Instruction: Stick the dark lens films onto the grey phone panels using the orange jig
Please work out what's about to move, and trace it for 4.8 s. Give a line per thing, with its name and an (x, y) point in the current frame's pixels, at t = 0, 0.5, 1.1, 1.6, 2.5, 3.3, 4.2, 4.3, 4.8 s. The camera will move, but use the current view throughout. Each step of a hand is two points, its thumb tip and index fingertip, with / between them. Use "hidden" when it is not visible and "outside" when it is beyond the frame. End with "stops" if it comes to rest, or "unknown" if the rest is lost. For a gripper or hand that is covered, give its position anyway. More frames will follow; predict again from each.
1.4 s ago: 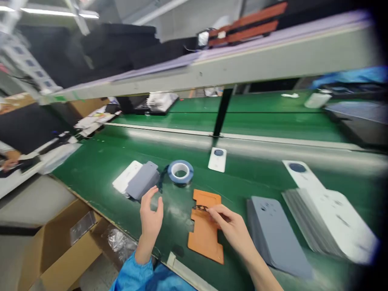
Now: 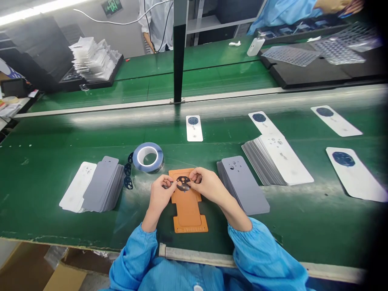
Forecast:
dark round lens film: (184, 184) (184, 183) (184, 183) (183, 184) hidden hidden (169, 186) (169, 185) (179, 127)
grey and white phone panel: (245, 184) (245, 184) (245, 184) (245, 185) (186, 202) (186, 203) (170, 202) (169, 202) (179, 137)
left hand: (176, 182)/(173, 183) (176, 182)/(173, 183) (176, 183)/(173, 183) (176, 184)/(173, 185) (178, 207)/(169, 181) (180, 204)/(182, 181) (168, 193)/(166, 186) (168, 193)/(166, 186) (135, 193)/(127, 185)
right hand: (190, 183)/(191, 180) (192, 180)/(195, 180) (194, 180)/(196, 183) (232, 171)/(229, 155) (184, 180)/(181, 176) (191, 193)/(182, 179) (186, 200)/(184, 185) (183, 200)/(182, 185) (187, 136)/(188, 132)

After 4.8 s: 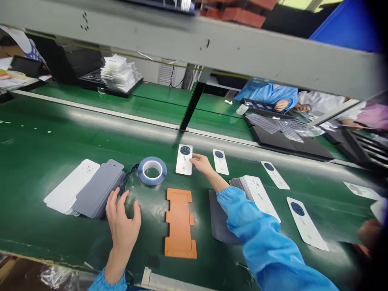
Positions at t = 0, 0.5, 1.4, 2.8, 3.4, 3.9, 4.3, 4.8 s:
dark round lens film: (186, 150) (183, 148) (230, 165) stops
grey and white phone panel: (184, 159) (182, 156) (230, 172) stops
dark round lens film: hidden hidden (139, 200) (180, 203) stops
strip of dark lens films: (129, 173) (130, 182) (136, 187) (131, 176) stops
left hand: (136, 202)/(130, 192) (130, 198)/(121, 191) (135, 199)/(137, 199) (173, 200)/(169, 201) (173, 200)/(168, 204) stops
right hand: (189, 160)/(189, 157) (186, 154)/(186, 150) (144, 196)/(140, 194) (186, 203)/(186, 199) (185, 203)/(189, 201) (184, 202)/(189, 201) (186, 200)/(190, 201) (188, 199)/(190, 203)

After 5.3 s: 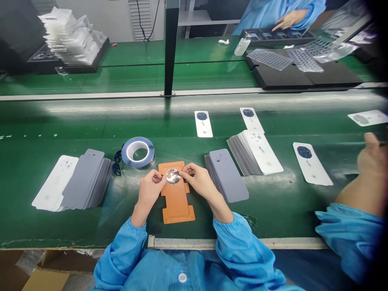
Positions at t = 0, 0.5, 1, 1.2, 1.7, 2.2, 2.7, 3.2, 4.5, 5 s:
dark round lens film: (173, 175) (172, 175) (172, 177) (172, 177) hidden hidden hidden (167, 175) (185, 117) (185, 117)
grey and white phone panel: (229, 175) (229, 175) (229, 175) (231, 176) (176, 193) (176, 193) (173, 195) (166, 193) (184, 126) (184, 126)
strip of dark lens films: (117, 162) (117, 162) (117, 162) (117, 162) (117, 162) (117, 162) (117, 162) (117, 162) (126, 171) (117, 163)
left hand: (165, 177)/(161, 181) (166, 177)/(160, 181) (164, 175)/(160, 182) (161, 181)/(161, 182) (167, 196)/(159, 173) (169, 199)/(172, 178) (161, 193)/(159, 186) (160, 190)/(162, 185) (129, 191)/(132, 181) unknown
right hand: (179, 172)/(183, 174) (181, 172)/(183, 176) (220, 160)/(219, 146) (225, 155)/(224, 147) (173, 173)/(172, 168) (181, 182)/(169, 173) (179, 204)/(174, 188) (174, 193)/(172, 182) (136, 179)/(130, 175) unknown

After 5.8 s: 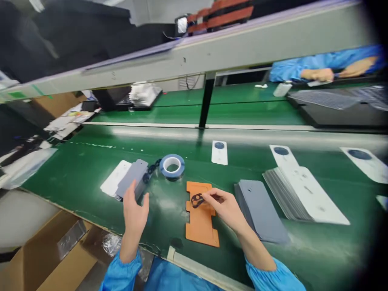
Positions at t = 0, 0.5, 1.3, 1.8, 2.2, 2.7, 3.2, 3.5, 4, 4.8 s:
grey and white phone panel: (264, 210) (264, 210) (264, 210) (264, 210) (264, 210) (267, 210) (216, 206) (201, 207) (200, 209) (199, 205)
left hand: (149, 194)/(140, 182) (190, 192)/(188, 192) (192, 194)/(189, 195) (192, 194)/(189, 195) (191, 195)/(189, 196) (193, 198)/(200, 189) (192, 194)/(196, 186) (188, 196)/(190, 186) (194, 216)/(196, 194) (188, 203)/(187, 197)
right hand: (201, 193)/(201, 198) (203, 195)/(207, 196) (204, 195)/(210, 198) (205, 192)/(211, 196) (239, 191)/(240, 183) (256, 186)/(260, 179) (219, 185)/(219, 181) (201, 187)/(201, 184) (201, 195)/(200, 187) (203, 217)/(201, 201)

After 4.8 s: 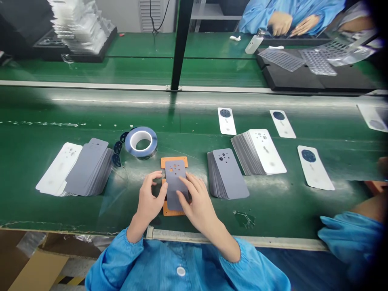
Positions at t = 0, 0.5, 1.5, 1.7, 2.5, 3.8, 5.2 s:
dark round lens film: hidden (159, 170) (174, 110) (203, 116) stops
grey and white phone panel: (176, 186) (159, 186) (176, 118) (205, 124) stops
dark round lens film: hidden hidden (129, 169) (137, 169) (171, 178) (175, 171) (174, 171)
strip of dark lens films: (118, 148) (118, 148) (129, 154) (131, 152) (125, 141) stops
left hand: (163, 184)/(162, 177) (159, 179)/(160, 175) (126, 175)/(132, 173) (133, 174)/(138, 173) (131, 177)/(126, 169) (167, 170)/(160, 175) (162, 172)/(160, 175)
right hand: (180, 193)/(177, 179) (173, 191)/(170, 176) (179, 130)/(178, 129) (154, 159)/(150, 159) (176, 177)/(178, 180) (180, 169)/(184, 166) (222, 154)/(223, 148)

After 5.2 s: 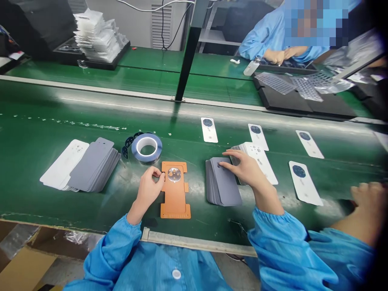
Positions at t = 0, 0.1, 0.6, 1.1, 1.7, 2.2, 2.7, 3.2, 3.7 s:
grey and white phone panel: (226, 182) (225, 182) (226, 182) (222, 183) (220, 181) (181, 190) (172, 190) (176, 188) (176, 184)
left hand: (162, 175)/(161, 177) (161, 179)/(161, 176) (160, 191)/(158, 180) (157, 190)/(157, 182) (157, 190)/(157, 182) (165, 195)/(164, 176) (170, 197)/(163, 173) (169, 198)/(176, 181) (172, 190)/(172, 175)
right hand: (220, 162)/(221, 156) (220, 163)/(220, 156) (222, 162)/(223, 156) (225, 164)/(225, 158) (232, 161)/(232, 158) (196, 167)/(195, 163) (178, 172)/(172, 167) (181, 185)/(172, 175) (180, 185)/(176, 174)

